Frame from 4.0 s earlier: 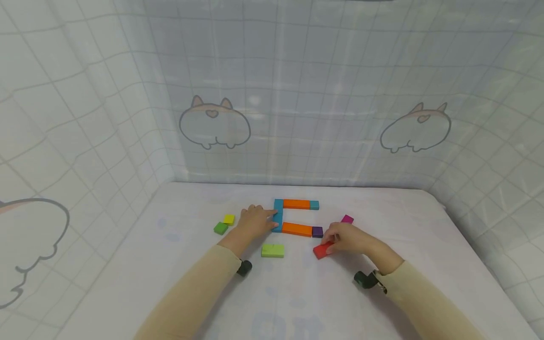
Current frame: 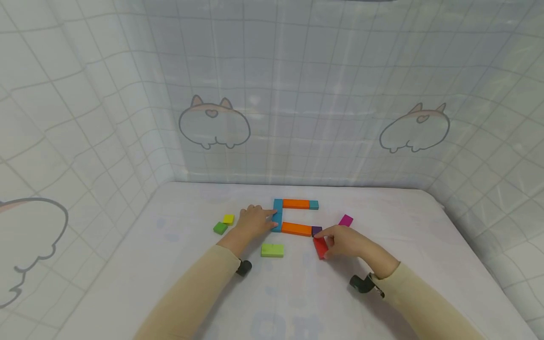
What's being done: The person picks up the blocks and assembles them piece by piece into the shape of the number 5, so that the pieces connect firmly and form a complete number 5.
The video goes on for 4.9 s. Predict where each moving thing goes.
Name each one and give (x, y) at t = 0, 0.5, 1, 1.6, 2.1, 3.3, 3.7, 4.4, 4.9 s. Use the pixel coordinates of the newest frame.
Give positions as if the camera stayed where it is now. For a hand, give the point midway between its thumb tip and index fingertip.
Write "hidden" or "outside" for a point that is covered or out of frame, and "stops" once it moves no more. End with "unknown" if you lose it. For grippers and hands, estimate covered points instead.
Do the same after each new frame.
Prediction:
magenta rectangular block: (346, 221) (346, 221) (346, 221) (346, 221) (346, 221) (344, 223) (344, 223) (344, 234) (343, 245)
light green rectangular block: (273, 250) (273, 250) (273, 250) (273, 250) (273, 250) (273, 250) (273, 251) (276, 257) (282, 264)
left hand: (270, 220) (270, 220) (270, 220) (270, 220) (270, 220) (268, 243) (265, 254) (267, 261) (272, 269)
right hand: (312, 250) (313, 249) (313, 250) (314, 251) (314, 248) (340, 224) (341, 226) (339, 237) (338, 248)

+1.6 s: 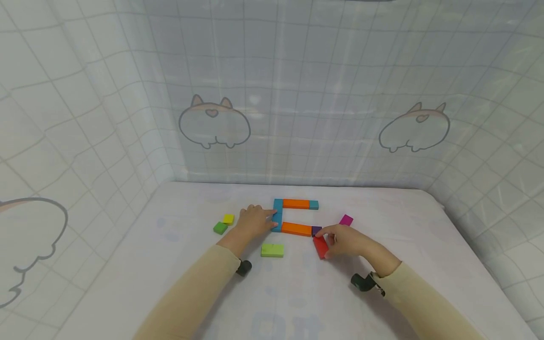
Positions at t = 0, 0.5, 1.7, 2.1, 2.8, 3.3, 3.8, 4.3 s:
magenta rectangular block: (346, 221) (346, 221) (344, 223) (344, 223) (344, 233) (343, 244) (342, 256) (338, 266)
light green rectangular block: (272, 250) (272, 250) (272, 250) (273, 251) (276, 257) (282, 264) (284, 269) (286, 275)
left hand: (270, 220) (270, 220) (268, 243) (265, 253) (267, 261) (272, 269) (275, 274) (277, 280)
right hand: (314, 250) (315, 247) (340, 223) (341, 226) (339, 237) (338, 248) (337, 261) (332, 271)

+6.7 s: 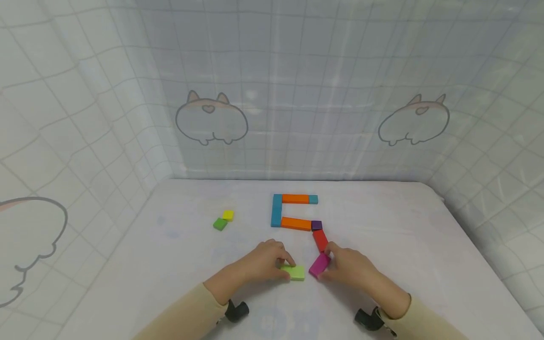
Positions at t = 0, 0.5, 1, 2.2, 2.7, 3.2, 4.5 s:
left hand: (286, 276) (286, 276) (288, 276) (288, 276) (287, 275) (287, 275) (257, 241)
right hand: (316, 270) (315, 270) (315, 270) (314, 271) (314, 271) (314, 271) (288, 265)

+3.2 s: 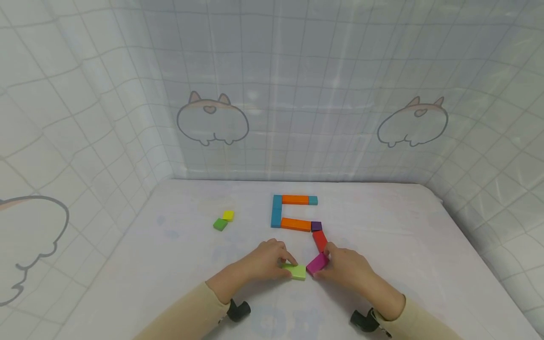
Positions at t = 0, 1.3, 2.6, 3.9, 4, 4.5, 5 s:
green square block: (220, 224) (220, 224) (221, 223) (221, 224) (221, 225) (228, 231) (240, 241)
left hand: (287, 275) (257, 241) (213, 222) (212, 227) (213, 228) (219, 233) (233, 243)
right hand: (314, 271) (288, 265) (282, 277) stops

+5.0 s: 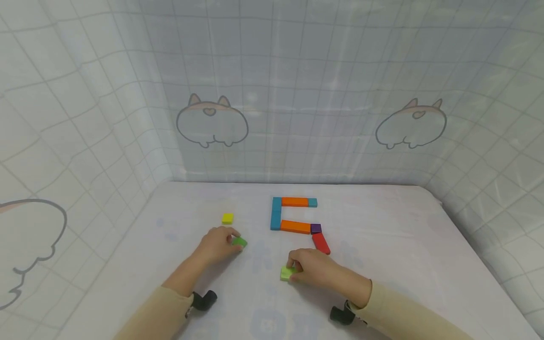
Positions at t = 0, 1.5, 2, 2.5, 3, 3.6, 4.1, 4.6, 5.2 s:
green square block: (240, 243) (271, 259) (275, 261) stops
left hand: (232, 245) (266, 264) (269, 266) (271, 268) (271, 269) (269, 266) (255, 244) (233, 223) (222, 215)

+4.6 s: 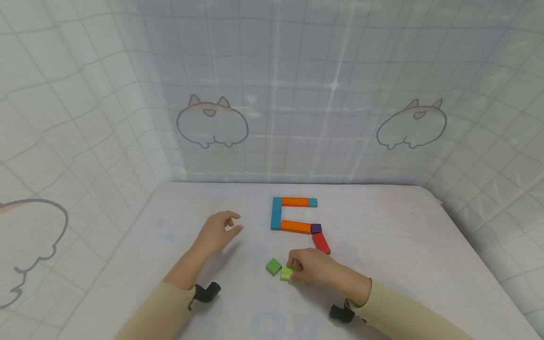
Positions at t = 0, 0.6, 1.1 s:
left hand: (232, 224) (221, 216) (220, 216)

